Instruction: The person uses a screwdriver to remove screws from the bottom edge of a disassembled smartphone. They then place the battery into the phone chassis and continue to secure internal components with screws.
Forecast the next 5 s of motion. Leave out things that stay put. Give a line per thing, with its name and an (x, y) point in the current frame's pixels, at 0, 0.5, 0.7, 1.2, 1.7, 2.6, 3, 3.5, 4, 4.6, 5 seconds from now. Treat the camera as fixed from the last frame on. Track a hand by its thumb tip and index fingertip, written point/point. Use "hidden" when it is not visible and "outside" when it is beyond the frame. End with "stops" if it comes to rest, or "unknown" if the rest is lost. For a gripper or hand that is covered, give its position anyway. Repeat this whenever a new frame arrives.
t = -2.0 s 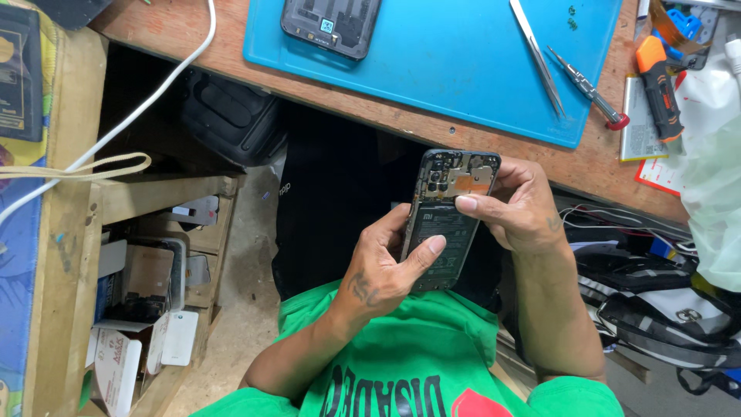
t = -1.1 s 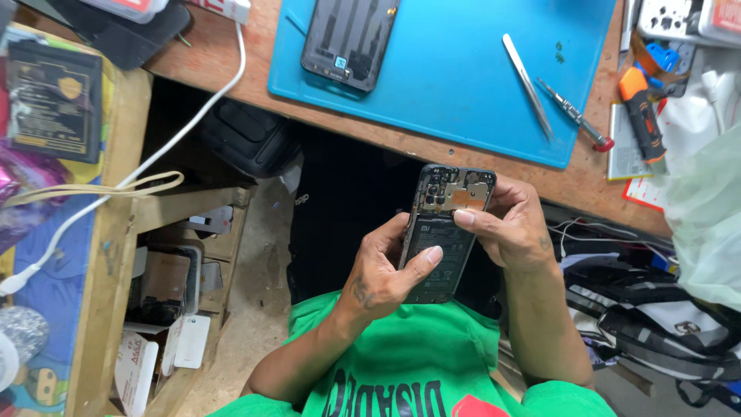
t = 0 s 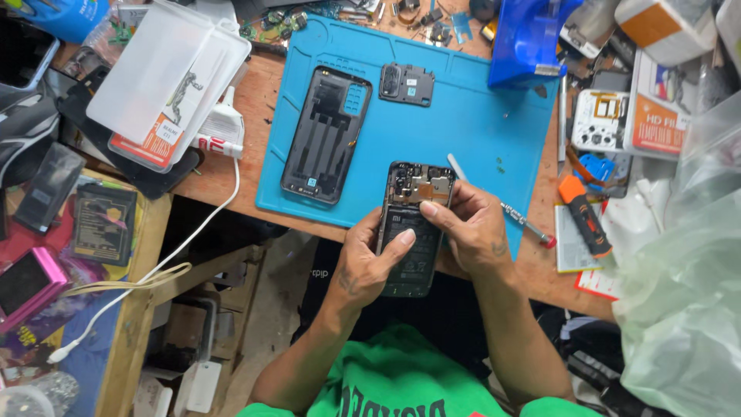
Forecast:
opened smartphone with exposed battery: (415, 229) (415, 221) (407, 218) (404, 209) (400, 208) (399, 205) (400, 203) stops
black motherboard cover with camera lens: (406, 85) (406, 85) (406, 85) (406, 85) (406, 85) (406, 85) (402, 81) (441, 142) (404, 162) (410, 165) (445, 163)
left hand: (411, 234)/(416, 210) (413, 227)/(419, 205) (405, 222)/(412, 204) (402, 216)/(408, 200) (400, 212)/(405, 203) (398, 208)/(407, 202) (398, 208)/(406, 202) (398, 207)/(407, 197) stops
right hand: (427, 209)/(426, 195) (430, 202)/(430, 193) (419, 199)/(425, 199) (429, 191)/(431, 160) (429, 115)/(437, 90) (411, 98)/(423, 63) (408, 108)/(434, 72) (465, 143)/(476, 120) (427, 165)/(433, 145) (435, 166)/(441, 146) (469, 165)/(478, 144)

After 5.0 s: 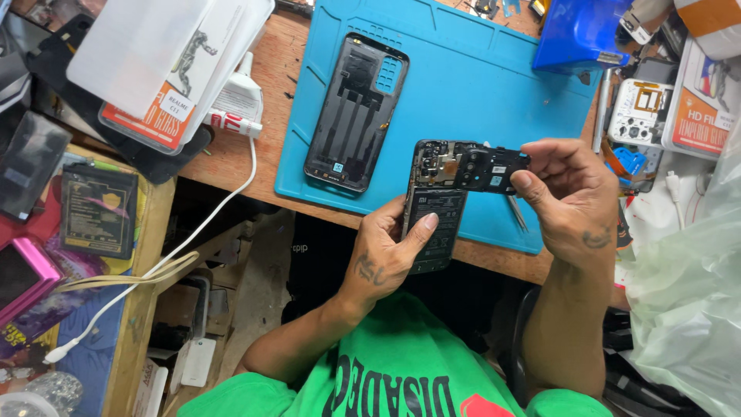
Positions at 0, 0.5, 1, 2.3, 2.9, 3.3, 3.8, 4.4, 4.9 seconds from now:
opened smartphone with exposed battery: (438, 206) (438, 208) (437, 209) (438, 219) (439, 217) (440, 217) (443, 215) (447, 218) (452, 225)
black motherboard cover with camera lens: (490, 169) (469, 174) (472, 185) (462, 202) (446, 194) (446, 194) (462, 185) stops
left hand: (437, 217)/(445, 204) (437, 218)/(445, 206) (436, 218)/(443, 206) (432, 222)/(441, 209) (434, 224)/(442, 209) (436, 224)/(443, 211) (437, 226)/(445, 210) (434, 214)/(446, 218) (432, 211)/(442, 234)
right hand: (517, 176)/(530, 151) (493, 180)/(502, 157) (495, 191)/(508, 165) (492, 213)/(506, 186) (474, 205)/(490, 179) (475, 206)/(489, 180) (489, 194)/(508, 171) (485, 191)/(505, 170) (478, 198)/(502, 178)

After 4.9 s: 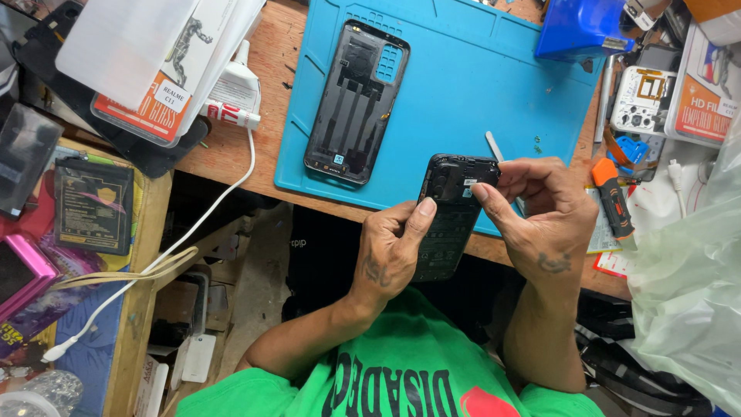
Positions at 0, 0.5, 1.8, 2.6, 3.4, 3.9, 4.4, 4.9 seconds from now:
opened smartphone with exposed battery: (452, 217) (456, 225) (457, 230) stops
black motherboard cover with camera lens: (462, 181) (468, 188) (476, 192) (475, 203) (473, 203) (471, 204) (468, 198) (470, 207)
left hand: (431, 202)/(441, 226) (435, 207)/(433, 243) (450, 210)/(448, 236) (457, 216)/(445, 244) (455, 216)/(451, 236) (453, 219)/(453, 236) (450, 209)/(453, 230) (450, 223)/(447, 238)
right hand: (478, 189)/(502, 168) (476, 190)/(512, 156) (461, 191)/(476, 170) (486, 187)/(485, 175) (499, 192)/(494, 178) (498, 194)/(494, 181) (489, 188)/(485, 170) (486, 211)/(503, 180)

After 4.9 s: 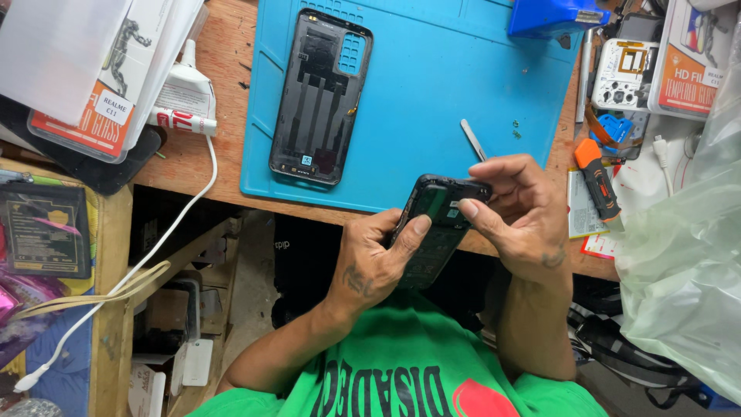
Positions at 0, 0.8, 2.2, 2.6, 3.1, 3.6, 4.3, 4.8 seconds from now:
black motherboard cover with camera lens: (448, 202) (450, 209) (439, 191) (437, 190) (445, 185) (443, 187) (436, 196) (437, 201)
left hand: (427, 220)/(427, 235) (438, 231)/(436, 234) (430, 212)/(436, 217) (429, 210)/(434, 221) (412, 220)/(438, 228) (423, 227)/(440, 226) (431, 215)/(441, 225) (430, 222)/(437, 223)
right hand: (465, 204)/(480, 171) (460, 207)/(469, 187) (465, 214)/(474, 162) (461, 212)/(469, 160) (470, 201)/(466, 154) (457, 203)/(463, 157) (470, 214)/(465, 166) (462, 224)/(469, 171)

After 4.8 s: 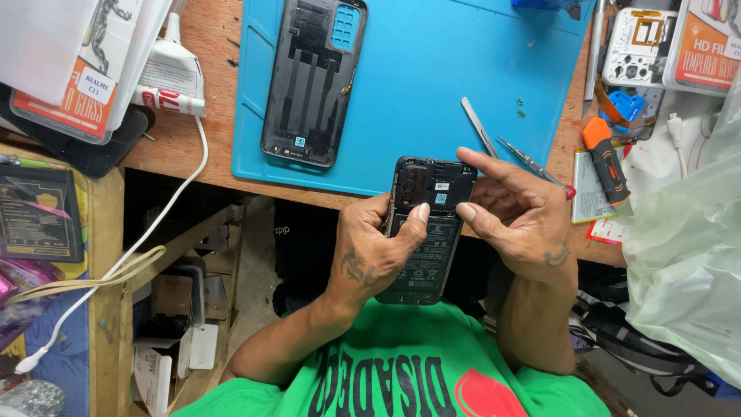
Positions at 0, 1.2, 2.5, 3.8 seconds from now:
opened smartphone with exposed battery: (425, 229) (415, 224) (428, 181) (426, 181)
black motherboard cover with camera lens: (434, 186) (416, 180) (429, 131) (426, 129)
silver precision screwdriver with red cap: (537, 168) (537, 168) (621, 129) (540, 190)
left hand: (426, 209)/(433, 210) (415, 201)/(421, 195) (431, 154)/(434, 172) (429, 153)/(433, 167)
right hand: (460, 211)/(468, 154) (510, 172)/(517, 137) (595, 121)/(644, 119) (534, 188)/(588, 203)

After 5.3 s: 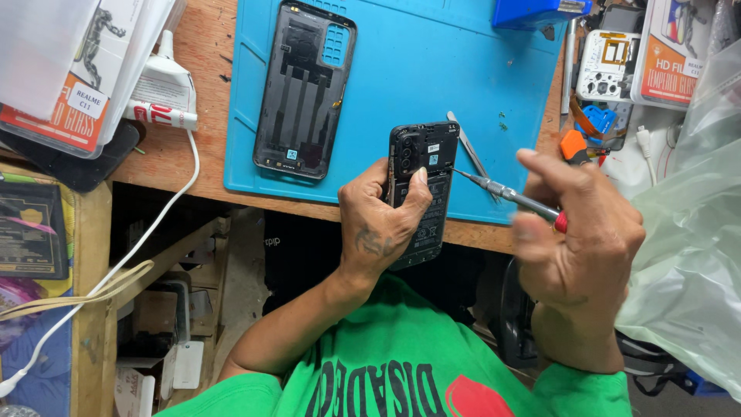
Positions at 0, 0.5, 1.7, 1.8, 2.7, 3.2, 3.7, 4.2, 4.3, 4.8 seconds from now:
silver precision screwdriver with red cap: (514, 198) (507, 201) (560, 143) (561, 143) (544, 165) (500, 195) (485, 194) (482, 197) (480, 198) (475, 201)
left hand: (425, 172)/(425, 183) (425, 172)/(427, 185) (418, 167)/(423, 180) (418, 166)/(422, 181) (413, 162)/(422, 172) (407, 173)/(419, 168) (404, 175)/(419, 173) (411, 176)/(416, 179) stops
right hand: (520, 193)/(526, 160) (497, 186)/(520, 171) (551, 138)/(580, 143) (552, 137)/(578, 143) (533, 168)/(569, 175) (488, 198)/(529, 211) (474, 198)/(512, 215) (470, 197)/(509, 196) (466, 194)/(506, 188) (462, 201)/(483, 164)

